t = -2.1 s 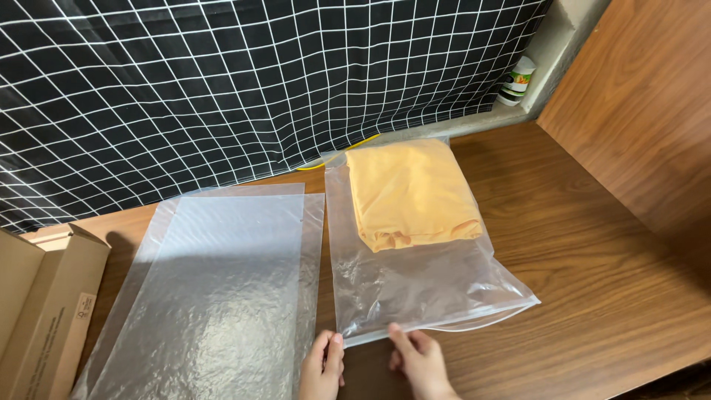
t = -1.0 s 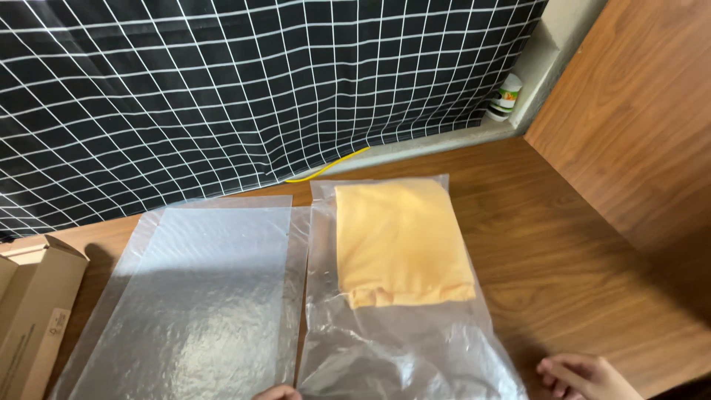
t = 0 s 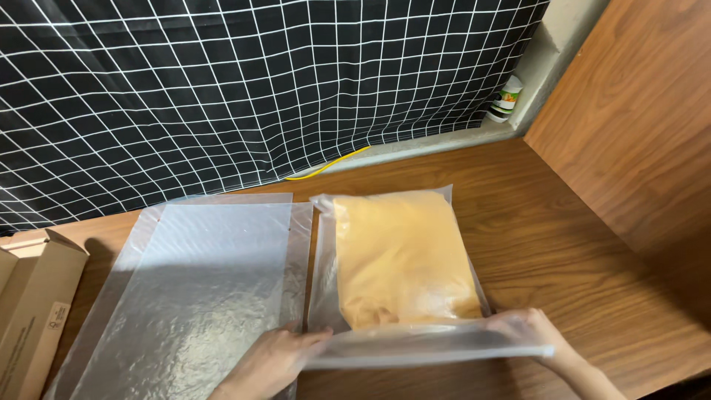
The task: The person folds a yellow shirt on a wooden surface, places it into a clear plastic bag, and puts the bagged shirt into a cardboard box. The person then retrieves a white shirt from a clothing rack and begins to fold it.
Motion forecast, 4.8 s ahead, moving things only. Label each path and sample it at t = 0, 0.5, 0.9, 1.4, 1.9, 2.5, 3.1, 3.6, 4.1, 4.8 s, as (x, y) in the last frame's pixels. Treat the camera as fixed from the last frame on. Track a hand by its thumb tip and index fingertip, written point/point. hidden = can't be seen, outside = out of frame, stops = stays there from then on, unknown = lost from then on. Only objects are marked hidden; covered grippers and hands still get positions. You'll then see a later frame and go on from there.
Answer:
yellow shirt in clear plastic bag: (400, 278) (409, 316) (402, 318) (404, 315) (400, 292) (399, 287) (396, 293) (385, 295) (216, 311) (195, 294)
left hand: (300, 349)/(326, 340) (328, 352)/(324, 384) (315, 361)/(324, 394) (391, 334)/(381, 291) (394, 308)/(385, 269) (395, 312)/(386, 274) (325, 312)/(303, 284) (301, 314)/(296, 303) (112, 351)/(105, 344) (327, 264)/(329, 254)
right hand: (489, 333)/(483, 332) (484, 324)/(512, 365) (470, 329)/(499, 363) (438, 309)/(447, 270) (415, 300)/(412, 269) (414, 301)/(411, 270) (469, 288)/(480, 263) (455, 281)/(453, 279) (293, 282)/(296, 274) (536, 273)/(524, 269)

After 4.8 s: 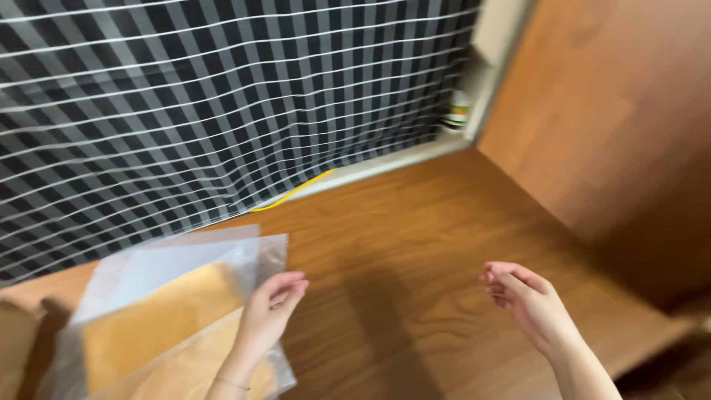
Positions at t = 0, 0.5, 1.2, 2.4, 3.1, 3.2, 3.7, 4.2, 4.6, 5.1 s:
flat cardboard mailer box: hidden hidden outside outside outside outside outside outside outside (423, 359)
left hand: (299, 290)/(301, 279) (512, 292)/(514, 283) (683, 359)/(682, 352) outside outside outside outside/(693, 336) outside outside outside
right hand: (494, 274)/(484, 271) outside outside outside outside outside outside outside outside (529, 336)/(513, 319)

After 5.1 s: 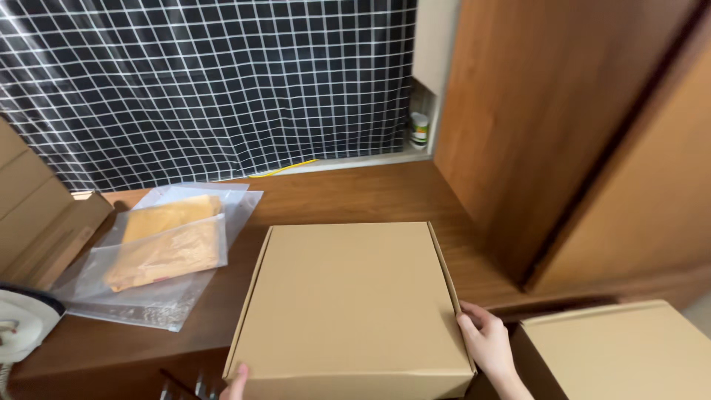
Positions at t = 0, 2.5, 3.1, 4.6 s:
yellow shirt in clear plastic bag: (167, 242) (167, 242) (167, 242) (173, 259)
flat cardboard mailer box: (350, 302) (339, 226) (325, 217) (336, 179)
left hand: (245, 359)/(261, 367) (254, 275)/(263, 284) (210, 190)/(223, 202) (120, 272)/(95, 268)
right hand: (458, 317)/(452, 304) (400, 216)/(396, 226) (409, 233)/(404, 239) (212, 244)/(233, 233)

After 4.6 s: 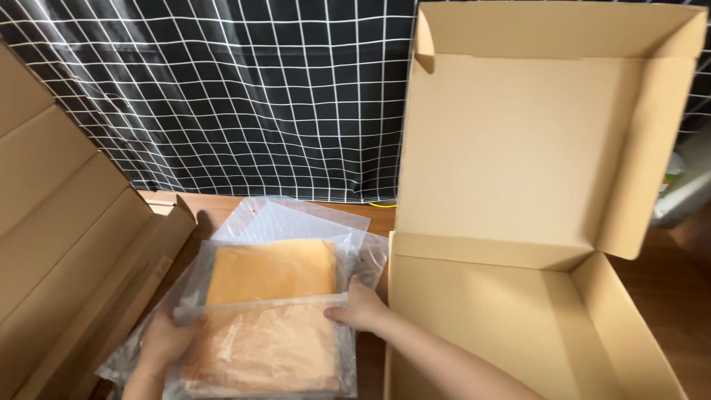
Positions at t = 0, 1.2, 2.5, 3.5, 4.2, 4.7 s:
yellow shirt in clear plastic bag: (267, 317) (497, 294) (520, 341) hidden hidden hidden
flat cardboard mailer box: (522, 256) (522, 256) (522, 241) (534, 366) (500, 324) (513, 307)
left hand: (202, 319)/(174, 302) (347, 276)/(347, 268) (393, 231)/(403, 225) (363, 368)/(405, 372) (372, 356)/(362, 351) (370, 342)/(376, 313)
right hand: (322, 315)/(344, 292) (620, 310)/(617, 312) (631, 260)/(643, 279) outside (644, 389)/outside outside/(658, 370)

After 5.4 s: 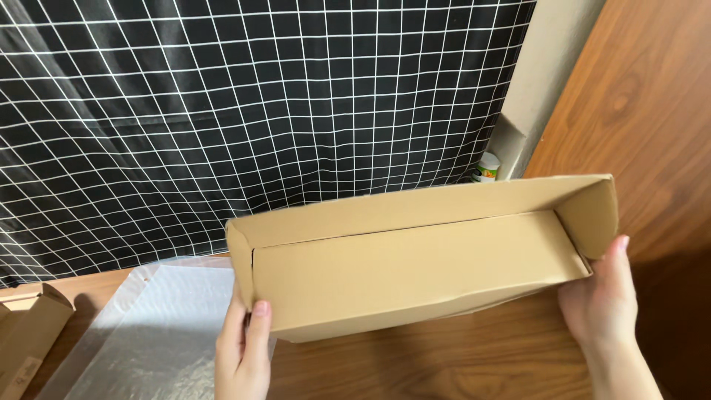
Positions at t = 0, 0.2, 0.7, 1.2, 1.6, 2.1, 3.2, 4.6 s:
flat cardboard mailer box: (417, 261) (411, 259) (403, 265) (409, 263) (415, 331) (434, 362) outside outside
left hand: (257, 305)/(251, 265) (269, 293)/(256, 253) (218, 244)/(265, 229) (244, 293)/(252, 230) (303, 338)/(309, 312) (316, 378)/(319, 348) outside outside
right hand: (620, 236)/(575, 209) (598, 226)/(562, 208) (609, 198)/(544, 194) (573, 269)/(547, 210) (544, 338)/(511, 333) outside/(544, 376) unknown

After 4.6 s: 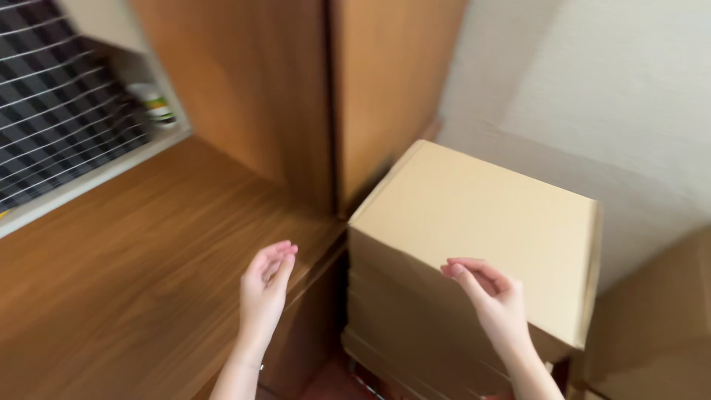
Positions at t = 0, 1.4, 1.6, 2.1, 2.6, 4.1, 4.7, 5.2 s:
right hand: (452, 271)/(445, 268) outside outside unknown

